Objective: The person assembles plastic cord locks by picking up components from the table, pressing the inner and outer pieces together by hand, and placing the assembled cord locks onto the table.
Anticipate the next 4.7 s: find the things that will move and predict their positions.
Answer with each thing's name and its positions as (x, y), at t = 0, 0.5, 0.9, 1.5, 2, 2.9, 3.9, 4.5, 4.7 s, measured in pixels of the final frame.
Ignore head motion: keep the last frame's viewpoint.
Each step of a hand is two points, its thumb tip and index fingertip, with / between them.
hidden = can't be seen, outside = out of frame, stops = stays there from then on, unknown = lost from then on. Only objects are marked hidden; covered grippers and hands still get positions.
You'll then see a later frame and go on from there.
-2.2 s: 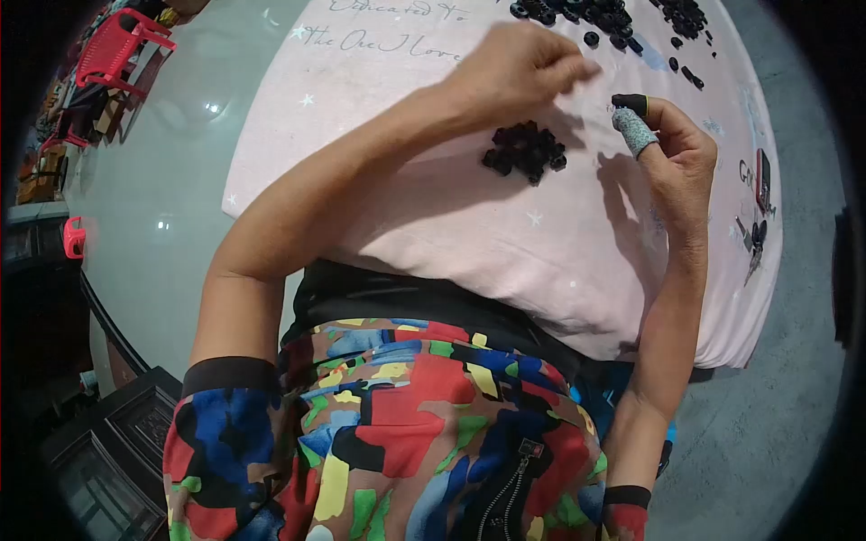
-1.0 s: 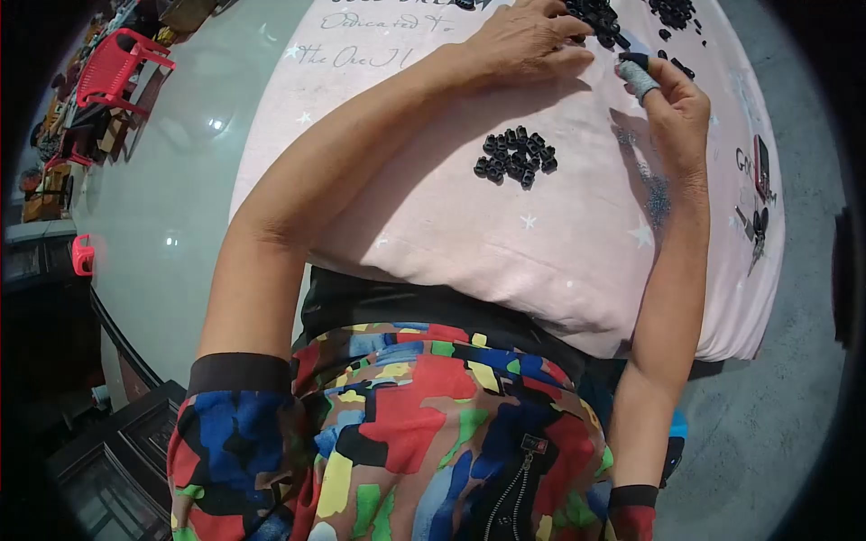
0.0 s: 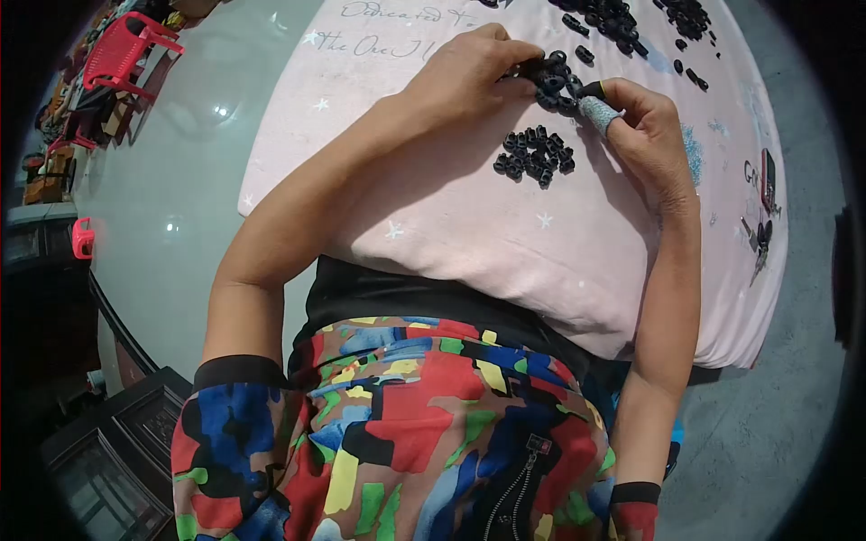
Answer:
black oval cord lock shell: hidden hidden (542, 106) (535, 99) (551, 105) (570, 88) (554, 70) stops
left hand: (540, 93)/(539, 60) (520, 80)/(527, 68) (527, 112)/(533, 95) (529, 106)/(535, 86) (555, 121)/(561, 99) (564, 86)/(578, 81) (538, 64)/(555, 62) (546, 74)/(557, 74) (542, 68)/(557, 81)
right hand: (599, 115)/(586, 106) (591, 115)/(579, 111) (597, 116)/(587, 112) (595, 119)/(586, 116) (592, 114)/(581, 108) (605, 99)/(591, 82) (585, 98)/(577, 72) (588, 99)/(576, 67) (592, 103)/(573, 65)

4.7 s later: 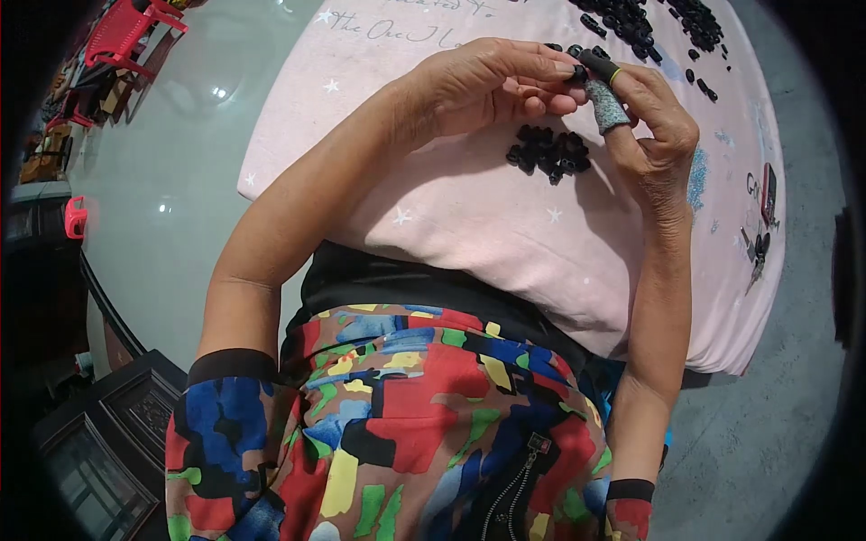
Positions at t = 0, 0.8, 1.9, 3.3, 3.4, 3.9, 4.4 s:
black oval cord lock shell: (578, 73) (560, 72) (564, 92) (574, 90) stops
small black cord lock plunger: hidden (567, 141) (591, 123) (588, 87) stops
left hand: (565, 64)/(577, 77) (553, 73)/(560, 76) (558, 95)/(563, 95) (567, 94)/(573, 89) stops
right hand: (611, 102)/(596, 64) (596, 148)/(586, 135) (612, 134)/(604, 120) (615, 105)/(594, 76) (615, 106)/(593, 78) (610, 104)/(591, 79) (604, 103)/(592, 82)

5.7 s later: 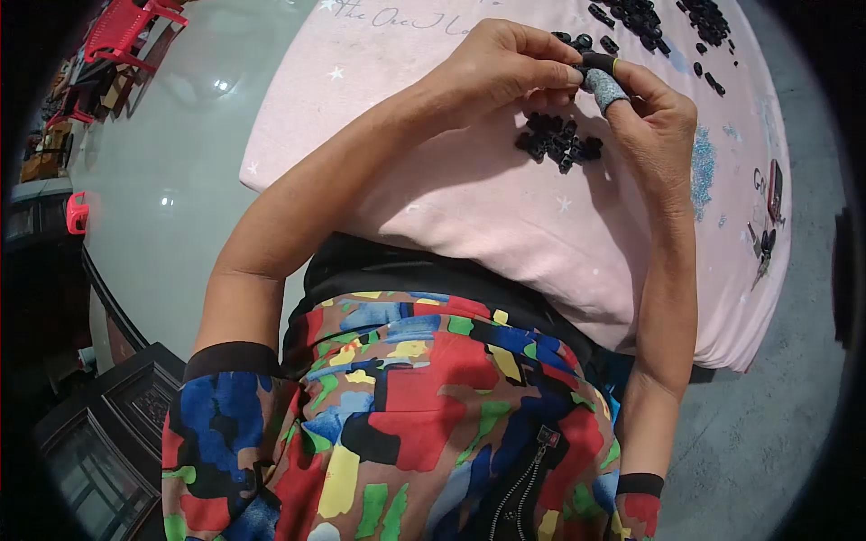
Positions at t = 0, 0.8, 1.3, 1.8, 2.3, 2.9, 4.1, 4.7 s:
black oval cord lock shell: (579, 74) (575, 60) (587, 63) (593, 61) (596, 67) (601, 70) (384, 41) (385, 45)
left hand: (575, 79)/(579, 70) (574, 51)/(575, 57) (584, 57)/(587, 66) (583, 53)/(588, 69) (590, 67)/(592, 82) (591, 67)/(595, 84) (386, 49)/(385, 33) (510, 55)/(509, 45)
right hand: (604, 89)/(596, 66) (594, 86)/(596, 43) (585, 84)/(595, 53) (595, 86)/(610, 47) (608, 91)/(613, 57) (607, 89)/(610, 63) (602, 121)/(596, 112) (611, 108)/(603, 92)

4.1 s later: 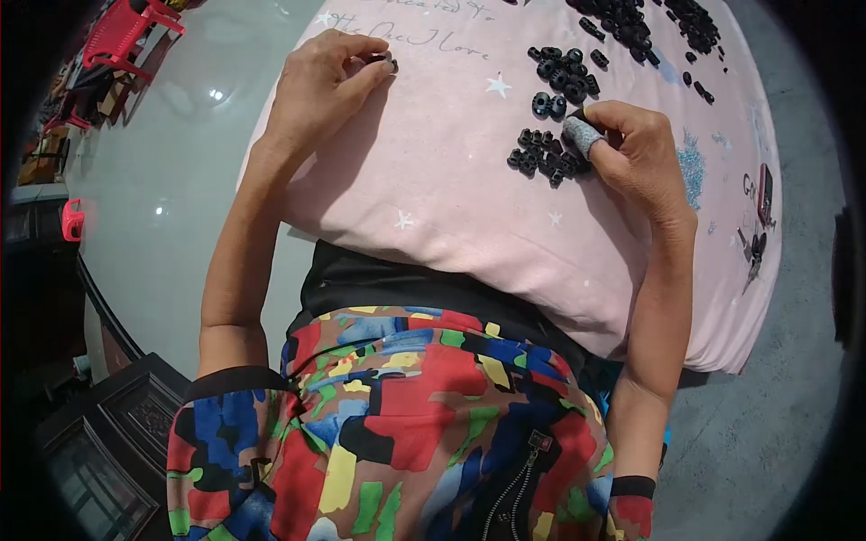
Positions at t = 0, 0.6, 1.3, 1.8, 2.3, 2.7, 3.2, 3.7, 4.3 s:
left hand: (382, 67)/(382, 50) (503, 73)/(502, 63) (304, 169)/(274, 126) (241, 159)/(263, 147) (322, 180)/(313, 153) (358, 197)/(344, 176) (357, 220)/(347, 202) (356, 216)/(346, 200) (366, 234)/(361, 217)
right hand: (591, 136)/(586, 128) (601, 123)/(593, 108) (616, 121)/(612, 112) (620, 113)/(617, 101) (624, 114)/(623, 102) (600, 114)/(605, 110) (591, 107)/(591, 97) (586, 117)/(590, 104) (577, 133)/(580, 114)

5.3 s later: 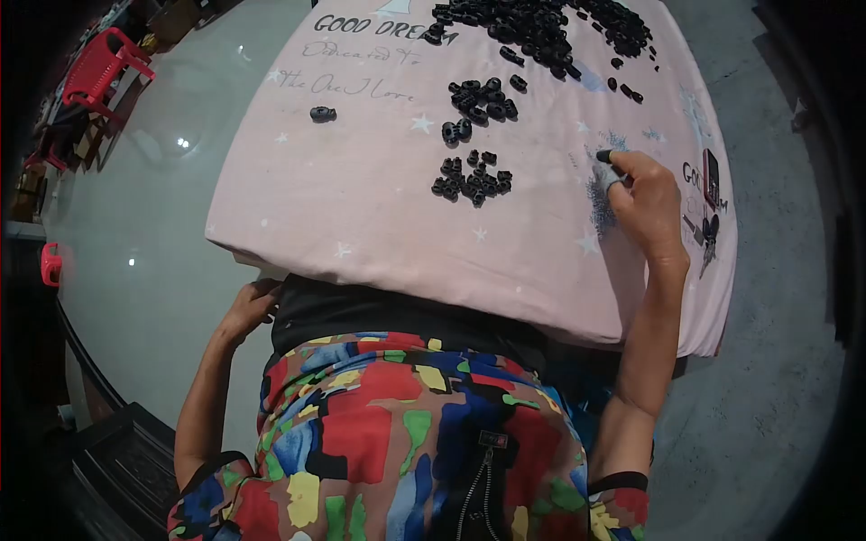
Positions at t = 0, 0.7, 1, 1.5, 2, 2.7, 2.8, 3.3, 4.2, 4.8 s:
black oval cord lock shell: (449, 133) (449, 133) (449, 133) (440, 112) (477, 123) (476, 123) (477, 123) (469, 121) (430, 131) (445, 141)
left hand: (282, 286)/(287, 287) (364, 215)/(375, 194) (489, 233)/(506, 179) (446, 124)/(446, 101) (466, 112)/(483, 116) (460, 121)/(478, 111) (460, 123)/(478, 112) (454, 126)/(472, 109) (426, 136)/(435, 124) (441, 144)/(453, 133)
right hand: (615, 178)/(611, 160) (515, 174)/(504, 157) (523, 168)/(516, 153) (494, 145)/(487, 144) (514, 117)/(503, 104) (504, 130)/(495, 106) (512, 135)/(495, 107) (508, 128)/(493, 95) (602, 157)/(598, 147) (554, 138)/(543, 126)

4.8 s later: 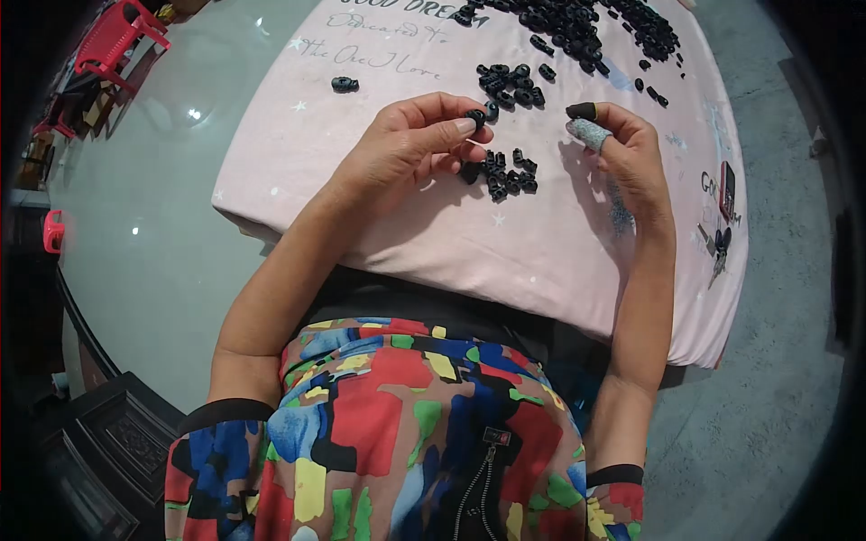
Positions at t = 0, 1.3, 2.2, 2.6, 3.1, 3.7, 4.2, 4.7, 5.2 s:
black oval cord lock shell: (474, 120) (488, 137) (488, 105) (463, 107) (470, 124) (463, 112) (463, 110) (482, 133) (470, 124)
left hand: (469, 122)/(481, 114) (483, 145)/(496, 131) (487, 110)/(494, 101) (460, 114)/(469, 105) (469, 132)/(479, 116) (460, 118)/(469, 108) (461, 119)/(471, 109) (481, 146)/(492, 139) (467, 134)/(477, 118)
right hand: (581, 130)/(571, 118) (573, 143)/(558, 128) (623, 140)/(620, 142) (618, 146)/(602, 137) (600, 161)/(593, 160) (621, 10)/outside (566, 85)/(577, 87) (608, 154)/(605, 153) (608, 157)/(600, 142)

